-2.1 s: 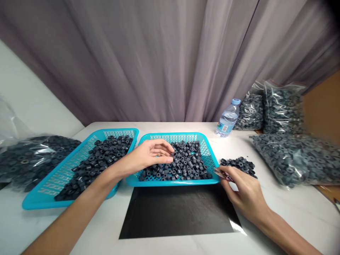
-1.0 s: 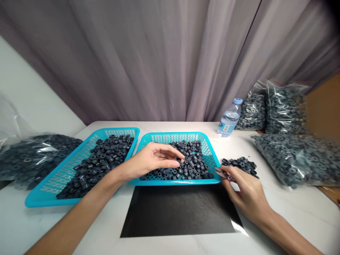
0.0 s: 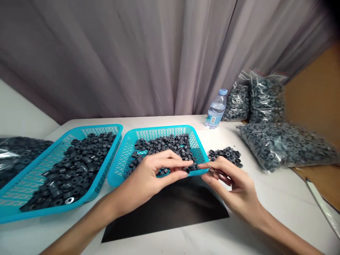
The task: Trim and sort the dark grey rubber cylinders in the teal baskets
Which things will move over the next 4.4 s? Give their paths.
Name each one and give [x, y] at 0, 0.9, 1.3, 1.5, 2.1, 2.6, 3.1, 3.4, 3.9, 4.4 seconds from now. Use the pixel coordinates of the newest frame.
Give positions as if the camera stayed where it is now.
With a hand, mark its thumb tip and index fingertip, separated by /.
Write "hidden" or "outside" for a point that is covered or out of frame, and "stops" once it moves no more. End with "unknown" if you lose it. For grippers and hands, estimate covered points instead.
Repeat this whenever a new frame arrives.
small thread snips: [211, 171] [218, 185] [220, 181] [219, 180] [218, 182] [218, 180] [217, 178] [217, 180] [216, 182] [213, 182]
dark grey rubber cylinder: [186, 170] [201, 178] [199, 175] stops
left hand: [186, 173]/[196, 163] [193, 184]/[214, 172] [191, 179]/[204, 172] [192, 181]/[202, 174] [193, 182]/[204, 173] [191, 182]/[203, 175] stops
right hand: [206, 178]/[200, 171] [209, 184]/[207, 179] [210, 181]/[208, 178] [207, 179]/[206, 181] [204, 180]/[202, 182] [204, 178]/[203, 183] [204, 176]/[202, 180] [204, 178]/[201, 182] [202, 179]/[200, 183] [204, 185]/[199, 183]

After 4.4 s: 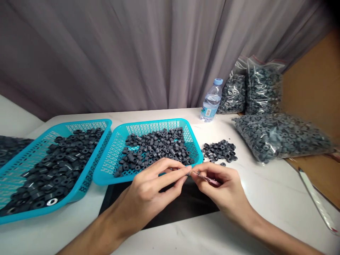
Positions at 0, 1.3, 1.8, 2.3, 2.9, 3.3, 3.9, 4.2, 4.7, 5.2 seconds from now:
small thread snips: [205, 178] [203, 180] [203, 179] [204, 180] [194, 163] [191, 167] stops
dark grey rubber cylinder: [189, 174] [188, 175] [186, 174] [188, 175] [182, 166] [182, 166] [182, 166] [181, 164] stops
left hand: [179, 179]/[194, 171] [180, 179]/[194, 173] [180, 178]/[193, 172] [181, 180]/[193, 174] [183, 171]/[183, 164] [182, 168]/[184, 164] [182, 168]/[184, 162] [182, 167]/[182, 158] [181, 167]/[178, 158] [183, 167]/[177, 160]
right hand: [195, 182]/[190, 180] [197, 187]/[191, 183] [196, 185]/[191, 184] [194, 185]/[190, 183] [202, 170]/[189, 156] [200, 175]/[187, 158] stops

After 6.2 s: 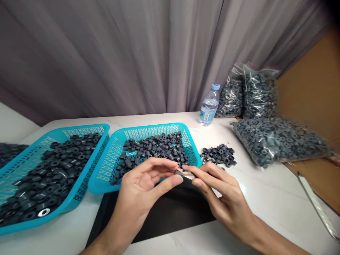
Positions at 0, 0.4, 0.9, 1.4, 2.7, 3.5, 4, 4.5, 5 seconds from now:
small thread snips: [188, 174] [188, 174] [188, 174] [189, 174] [207, 154] [181, 197] [206, 158] [213, 155] [211, 157]
dark grey rubber cylinder: [178, 172] [178, 172] [178, 172] [178, 172] [42, 152] hidden hidden hidden hidden
left hand: [182, 177]/[176, 168] [181, 175]/[175, 167] [182, 175]/[176, 167] [180, 175]/[176, 168] [55, 148]/[52, 143] [172, 137]/[172, 136] [127, 148]/[120, 140] [109, 156]/[113, 146] [100, 156]/[106, 146]
right hand: [198, 183]/[184, 167] [197, 182]/[184, 168] [197, 182]/[184, 169] [199, 182]/[187, 170] [209, 159]/[203, 161] [183, 204]/[185, 199] [195, 165]/[197, 162] [204, 155]/[213, 166] [202, 158]/[210, 169]

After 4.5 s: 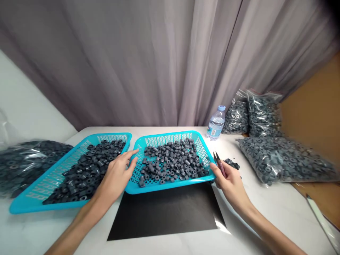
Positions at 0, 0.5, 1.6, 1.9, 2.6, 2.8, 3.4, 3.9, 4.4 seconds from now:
left hand: [136, 157]/[138, 150] [131, 156]/[134, 150] [132, 157]/[136, 153] [134, 158]/[138, 154] [134, 161]/[137, 157] [135, 162]/[139, 160] [166, 168]/[165, 170] [172, 167]/[169, 171] [174, 166]/[168, 171]
right hand: [212, 163]/[220, 174] [210, 166]/[217, 177] [212, 163]/[221, 176] [213, 163]/[222, 175] [212, 163]/[222, 175] [212, 164]/[222, 176] [212, 164]/[227, 178] [214, 161]/[219, 174] [214, 162]/[212, 168]

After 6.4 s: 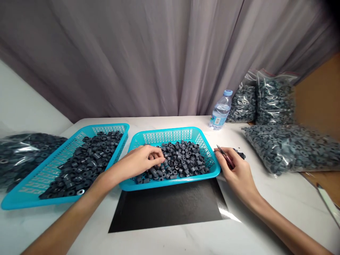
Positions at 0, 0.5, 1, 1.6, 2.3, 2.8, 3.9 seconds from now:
dark grey rubber cylinder: hidden hidden hidden hidden [162, 165] [154, 166] hidden
left hand: [167, 159]/[163, 165] [164, 165]/[159, 173] [104, 134]/[97, 135] [176, 163]/[171, 168] [165, 165]/[161, 171] [160, 163]/[157, 171] [178, 162]/[172, 165]

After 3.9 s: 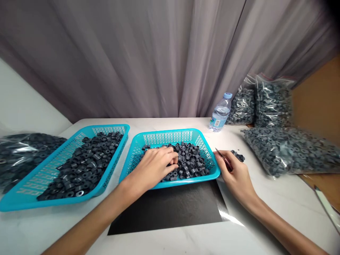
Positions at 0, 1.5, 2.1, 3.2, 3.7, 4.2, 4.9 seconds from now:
left hand: [178, 164]/[173, 167] [176, 176]/[177, 174] [107, 140]/[104, 134] [180, 168]/[172, 175] [179, 158]/[177, 167] [182, 161]/[176, 167] [180, 157]/[167, 166]

